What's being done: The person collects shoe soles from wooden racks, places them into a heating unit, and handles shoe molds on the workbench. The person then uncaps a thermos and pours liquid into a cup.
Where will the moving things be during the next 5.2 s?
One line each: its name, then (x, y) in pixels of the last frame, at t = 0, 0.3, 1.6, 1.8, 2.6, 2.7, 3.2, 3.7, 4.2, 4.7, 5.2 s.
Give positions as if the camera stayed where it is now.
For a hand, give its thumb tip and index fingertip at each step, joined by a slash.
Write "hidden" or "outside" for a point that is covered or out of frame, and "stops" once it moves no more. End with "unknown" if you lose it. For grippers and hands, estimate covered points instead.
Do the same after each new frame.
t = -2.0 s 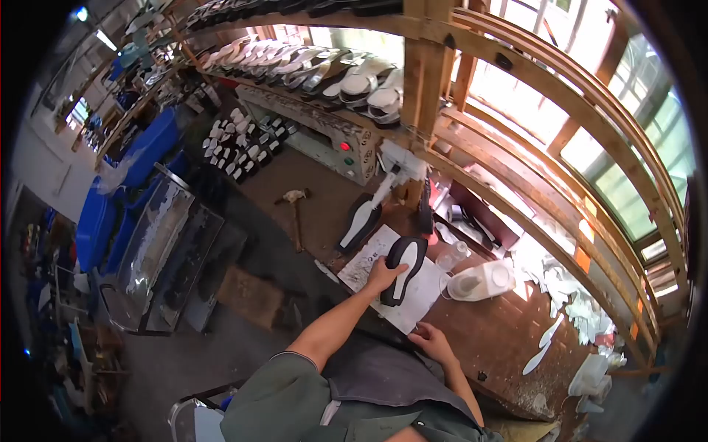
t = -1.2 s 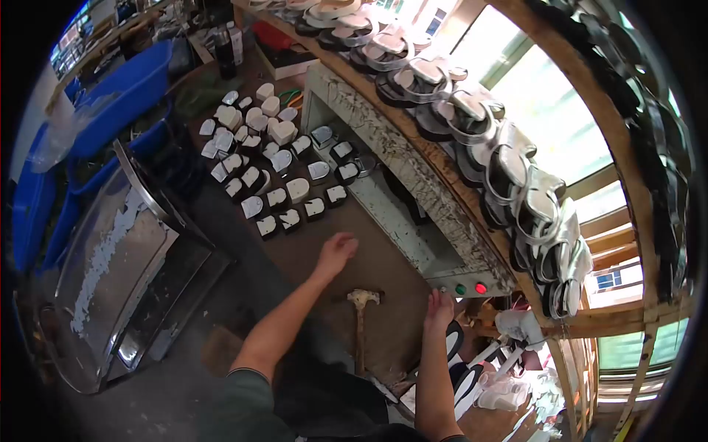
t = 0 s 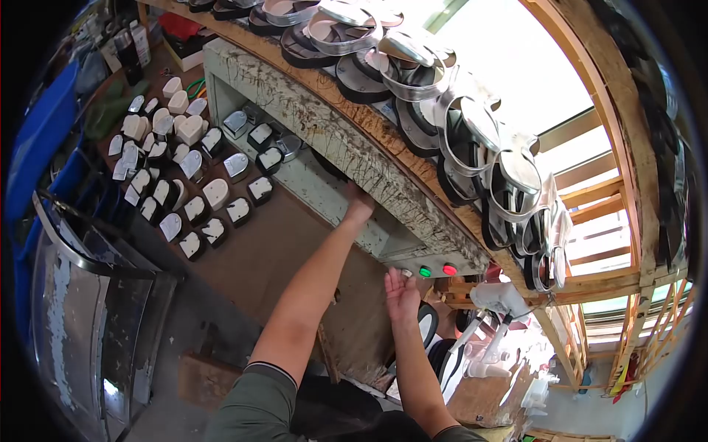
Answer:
silver sandal upper: hidden hidden hidden hidden (600, 223) (587, 216) (434, 361) (308, 215) (311, 221) (313, 221) (304, 217)
white heel block with dark top: hidden hidden hidden hidden (285, 250) (284, 248) (286, 248) (287, 225) stops
left hand: (374, 192)/(364, 182) (317, 278)/(307, 260) (225, 89)/(226, 77) (196, 75)/(189, 60) (294, 267)/(284, 238) (292, 264)/(280, 238) (287, 260)/(274, 243) (285, 235)/(273, 219) (271, 160)/(267, 153) (255, 186)/(252, 178) (283, 235)/(267, 217)
right hand: (415, 276)/(404, 271) (410, 278)/(392, 278) (320, 319)/(339, 307) (344, 334)/(348, 322) (547, 242)/(567, 226) (540, 235)/(556, 220) (438, 366)/(441, 352) (345, 242)/(343, 230) (356, 248)/(351, 236) (358, 245)/(353, 236) (348, 241)/(344, 228)

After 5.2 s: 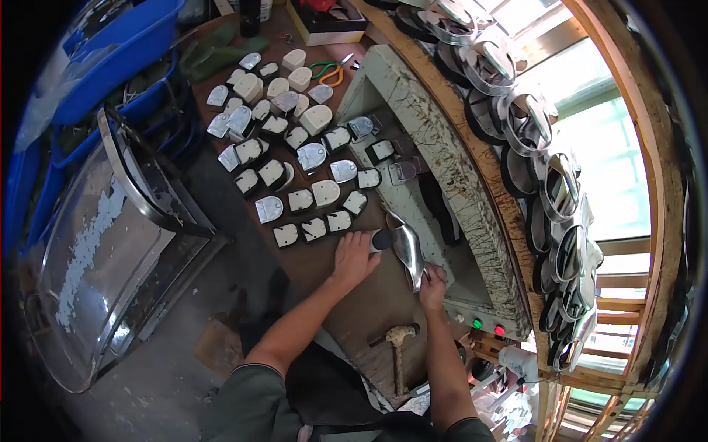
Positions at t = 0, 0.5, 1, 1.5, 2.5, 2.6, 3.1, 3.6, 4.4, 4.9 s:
silver sandal upper: (407, 250) (423, 239) (423, 239) (421, 235) (410, 247) (410, 248) (409, 249) stops
white heel block with dark top: (379, 241) (374, 240) (375, 239) (365, 246) (380, 231) (381, 230) (378, 233) stops
left hand: (378, 256)/(370, 234) (375, 255)/(370, 234) (379, 253)/(368, 229) (365, 260)/(361, 237) (377, 246)/(370, 222) (377, 246)/(370, 221) (376, 247)/(368, 224) (372, 246)/(365, 221) (359, 260)/(350, 232) (358, 260)/(349, 234)
right hand: (425, 276)/(426, 264) (443, 315)/(446, 312) (461, 319)/(456, 319) (419, 275)/(435, 268) (430, 276)/(432, 264) (431, 276)/(433, 263) (429, 277)/(432, 264) (427, 275)/(433, 262) (436, 281)/(452, 271) (436, 231)/(457, 206)

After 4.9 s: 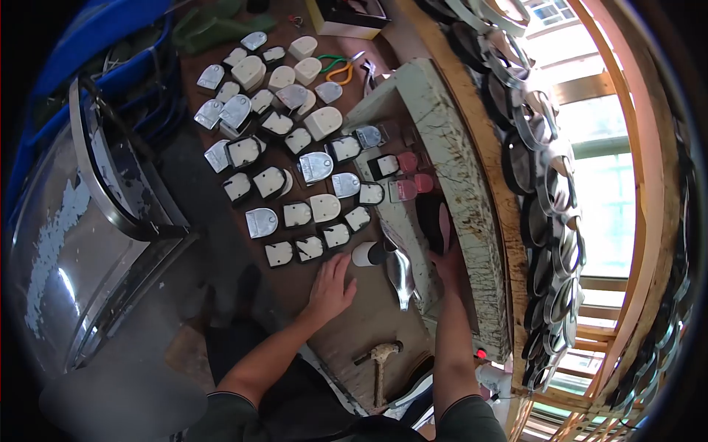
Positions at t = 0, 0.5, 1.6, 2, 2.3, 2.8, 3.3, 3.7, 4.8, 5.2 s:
left hand: (354, 283)/(347, 256) (355, 281)/(347, 254) outside/(368, 438) outside outside outside outside outside outside outside
right hand: (428, 253)/(451, 231) (430, 265)/(448, 253) outside outside outside outside outside outside outside outside

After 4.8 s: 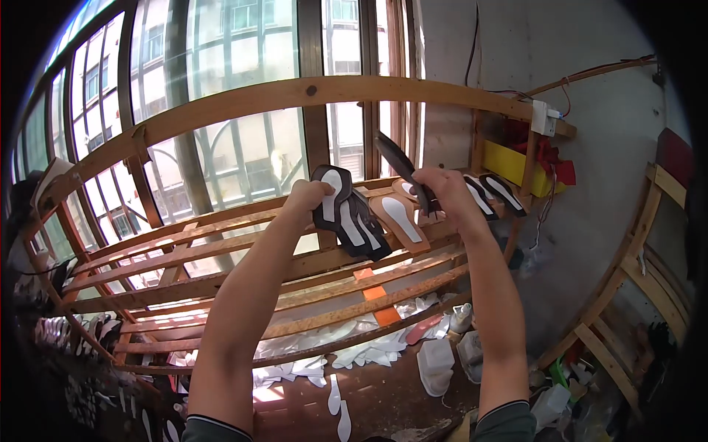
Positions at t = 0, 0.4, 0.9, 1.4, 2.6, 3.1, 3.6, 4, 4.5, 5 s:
stack of black soles with white centers: (333, 199) (337, 211) (306, 198) (288, 227) (215, 251) (188, 323) (174, 382) (170, 417) outside outside
stack of tan soles with white centers: hidden hidden hidden hidden (504, 189) (480, 186) (451, 183) (399, 192) (377, 177) (142, 427)
left hand: (332, 188)/(330, 192) (329, 186)/(335, 193) (308, 170)/(309, 168) (300, 204)/(291, 202) (197, 224)/(214, 220) unknown
right hand: (416, 176)/(409, 186) (347, 223)/(363, 213) (485, 194)/(496, 189) (490, 197)/(502, 194) (502, 195)/(511, 195) unknown

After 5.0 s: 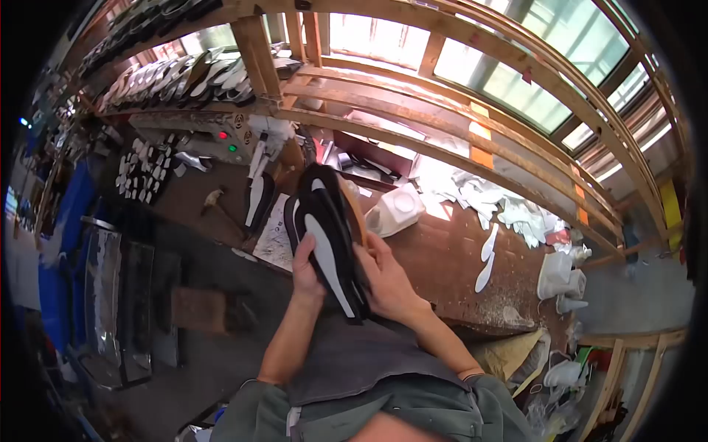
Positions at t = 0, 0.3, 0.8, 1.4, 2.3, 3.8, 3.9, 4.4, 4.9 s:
stack of black soles with white centers: (326, 243) (347, 273) (393, 284) (409, 282) (336, 253) stops
stack of tan soles with white centers: (353, 212) (378, 242) (398, 267) (412, 269) hidden hidden hidden hidden hidden
white-topped metal cart: hidden hidden hidden hidden hidden (302, 388) (269, 368) (212, 380) (186, 385)
left hand: (307, 236)/(331, 224) (346, 282)/(332, 257) (380, 259)/(381, 254) (398, 267)/(394, 260) (228, 292)/(231, 297) (179, 278)/(178, 278) (178, 280)/(178, 281) (176, 267)/(178, 268) (197, 275)/(197, 272)
right hand: (356, 276)/(358, 245) (349, 297)/(364, 263) (406, 299)/(419, 261) (410, 293)/(420, 265) (340, 258)/(358, 258) (330, 402)/(352, 411) (295, 388)/(323, 396) (226, 332)/(236, 341) (173, 304)/(184, 299)

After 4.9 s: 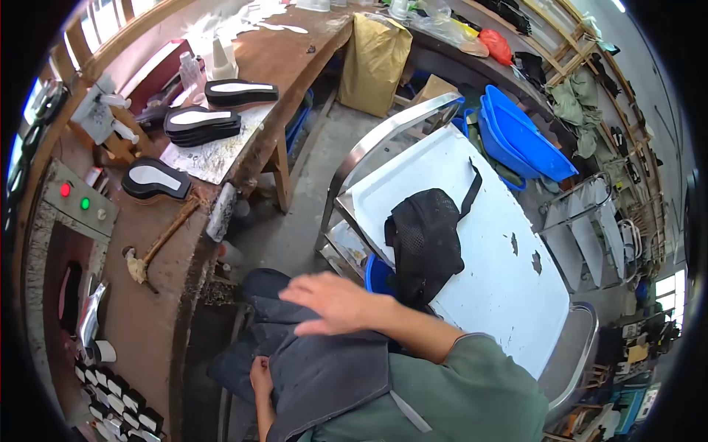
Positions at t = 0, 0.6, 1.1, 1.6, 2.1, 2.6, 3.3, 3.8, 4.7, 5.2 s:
white-topped metal cart: (470, 249) (483, 262) (486, 233) hidden hidden hidden (429, 187) stops
left hand: (269, 359)/(266, 361) (258, 353)/(259, 356) (379, 151)/(366, 132) (276, 296)/(254, 281) outside outside outside (297, 400)/(303, 392) (249, 421)/(251, 419) outside
right hand: (305, 333)/(287, 296) (341, 222)/(358, 195) (340, 222)/(361, 189) (306, 259)/(305, 232) (232, 356)/(215, 341) (235, 315)/(236, 309) (263, 344)/(264, 335) (321, 291)/(325, 288) (238, 274)/(251, 282) (210, 293)/(206, 289)

